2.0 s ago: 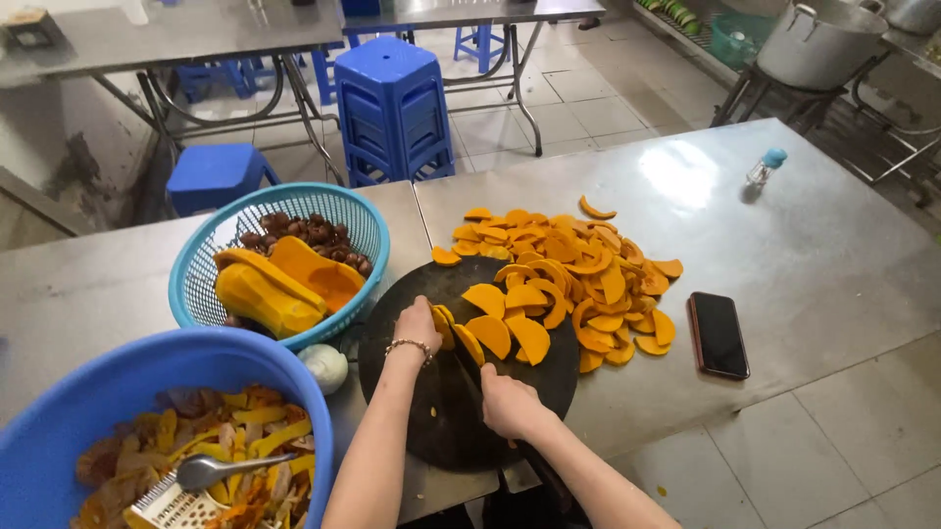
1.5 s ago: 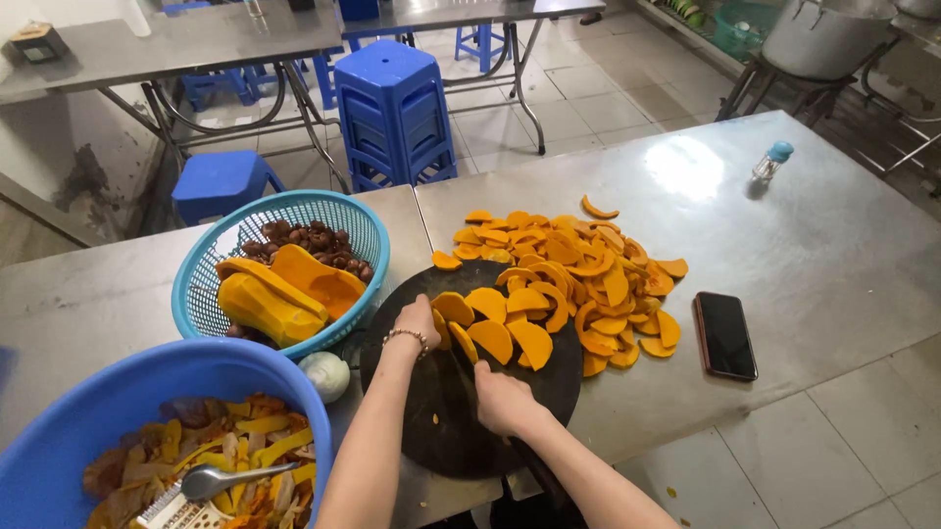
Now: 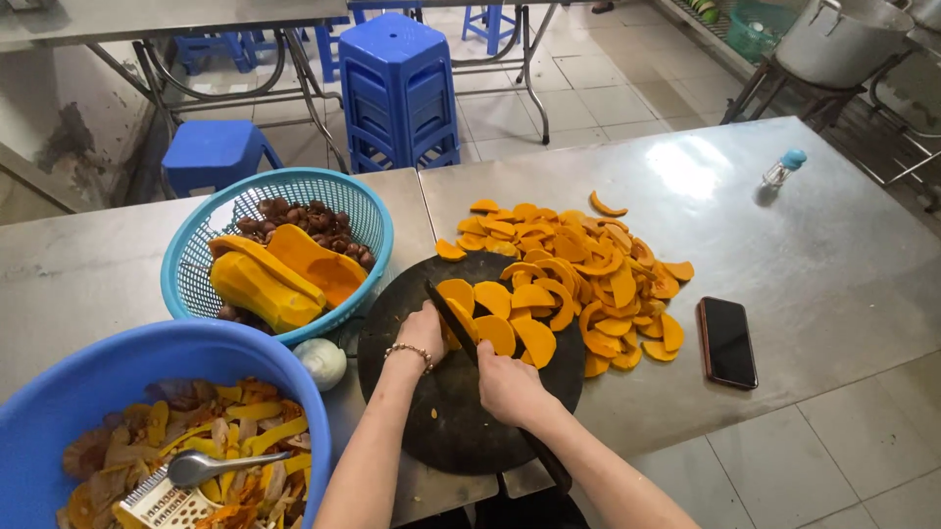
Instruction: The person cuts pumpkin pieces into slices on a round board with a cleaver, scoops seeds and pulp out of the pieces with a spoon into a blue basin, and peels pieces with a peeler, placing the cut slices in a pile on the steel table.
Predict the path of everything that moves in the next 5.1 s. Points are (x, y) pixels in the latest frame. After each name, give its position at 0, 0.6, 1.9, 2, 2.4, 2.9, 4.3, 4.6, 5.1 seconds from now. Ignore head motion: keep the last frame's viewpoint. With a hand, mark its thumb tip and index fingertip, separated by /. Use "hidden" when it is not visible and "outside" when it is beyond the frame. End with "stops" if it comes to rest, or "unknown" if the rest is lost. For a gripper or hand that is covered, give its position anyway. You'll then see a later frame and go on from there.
dark cleaver: (460, 332) (453, 339) (581, 262) (587, 256) (596, 278) (556, 277) (512, 312) (517, 319) (543, 302)
long peeled pumpkin piece: (263, 291) (263, 291) (263, 291) (263, 291) (263, 291) (263, 291) (269, 294) (213, 211) (504, 315)
bunch of pumpkin slices: (503, 314) (503, 314) (587, 255) (589, 245) hidden hidden hidden hidden hidden
left hand: (434, 334)/(428, 316) (439, 345)/(432, 325) (440, 353)/(422, 328) (444, 351)/(424, 325) (490, 317)/(472, 293) (515, 247)/(557, 246) (274, 264)/(203, 268) (245, 219)/(191, 182) (505, 330)/(544, 313)
right hand: (486, 376)/(490, 360) (478, 377)/(476, 355) (598, 289)/(601, 273) (600, 288)/(600, 285) (588, 304)/(592, 277) (575, 299)/(571, 313) (514, 350)/(516, 342) (517, 351)/(525, 346) (534, 338)/(534, 336)

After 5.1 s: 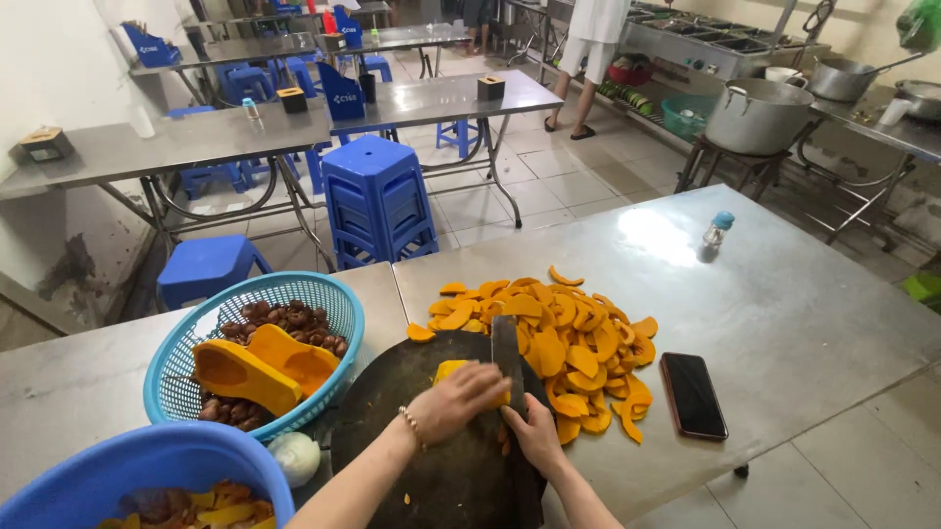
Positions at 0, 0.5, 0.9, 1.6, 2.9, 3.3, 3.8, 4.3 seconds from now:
dark cleaver: (509, 367) (490, 378) (498, 374) (478, 379) (477, 396) (474, 391) (481, 393) (475, 371)
long peeled pumpkin piece: (470, 382) (442, 395) (436, 394) (429, 393) (425, 410) (422, 410) (417, 412) (409, 401)
left hand: (470, 395)/(502, 374) (461, 412)/(419, 370) (451, 405)/(453, 362) (448, 379)/(457, 357) (454, 370)/(455, 369) (453, 371)/(452, 370) (451, 366)/(451, 366) (446, 360)/(446, 351)
right hand: (503, 402)/(504, 401) (491, 409)/(494, 409) (515, 407)/(525, 395) (503, 413)/(500, 389) (498, 426)/(496, 408) (493, 420)/(492, 403) (509, 426)/(508, 411) (498, 408)/(500, 379)

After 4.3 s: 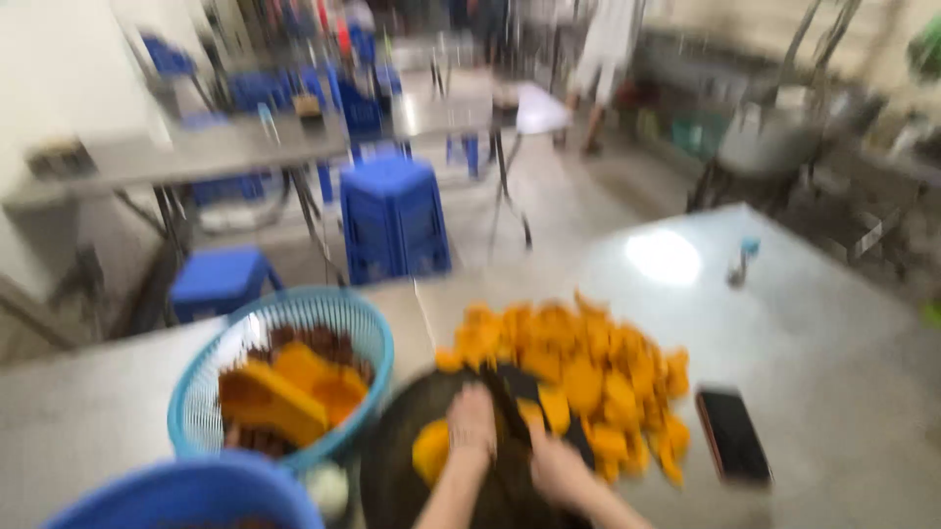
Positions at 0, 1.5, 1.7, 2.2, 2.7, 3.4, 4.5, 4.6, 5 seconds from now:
dark cleaver: (512, 416) (503, 426) (506, 436) (486, 434) (488, 437) (503, 420) (505, 435) (496, 438) (477, 426)
left hand: (479, 402)/(479, 392) (480, 418)/(480, 419) (478, 414)/(477, 416) (473, 420)/(472, 425) (472, 422)/(470, 424) (470, 414)/(472, 418) (466, 425)/(466, 425) stops
right hand: (537, 457)/(538, 425) (518, 461)/(516, 444) (540, 481)/(539, 457) (501, 451)/(506, 445) (496, 461)/(499, 443) (523, 469)/(535, 433) (534, 481)/(536, 455) (528, 487)/(529, 455) (493, 462)/(495, 443)

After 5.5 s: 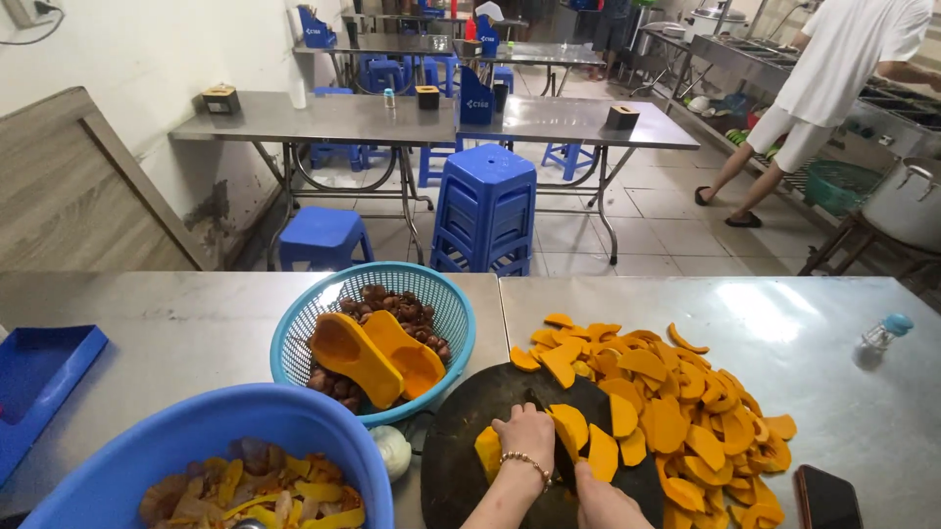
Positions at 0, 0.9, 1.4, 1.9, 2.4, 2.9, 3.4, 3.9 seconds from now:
dark cleaver: (562, 456) (552, 468) (545, 452) (557, 474) (545, 446) (537, 460) (534, 468) (530, 480)
long peeled pumpkin piece: (496, 447) (492, 458) (490, 446) (490, 449) (521, 455) (522, 464) (518, 462) (510, 475)
left hand: (538, 429)/(539, 425) (531, 434)/(531, 430) (527, 437)/(529, 429) (521, 441)/(521, 430) (509, 437)/(513, 432) (511, 446)/(515, 438) (508, 442)/(511, 435) (500, 443)/(505, 433)
right hand: (588, 500)/(586, 469) (557, 487)/(564, 475) (567, 506)/(566, 479) (579, 518)/(585, 498) (557, 489)/(553, 479) (548, 500)/(553, 480) (551, 518)/(550, 488) (548, 520)/(549, 492)

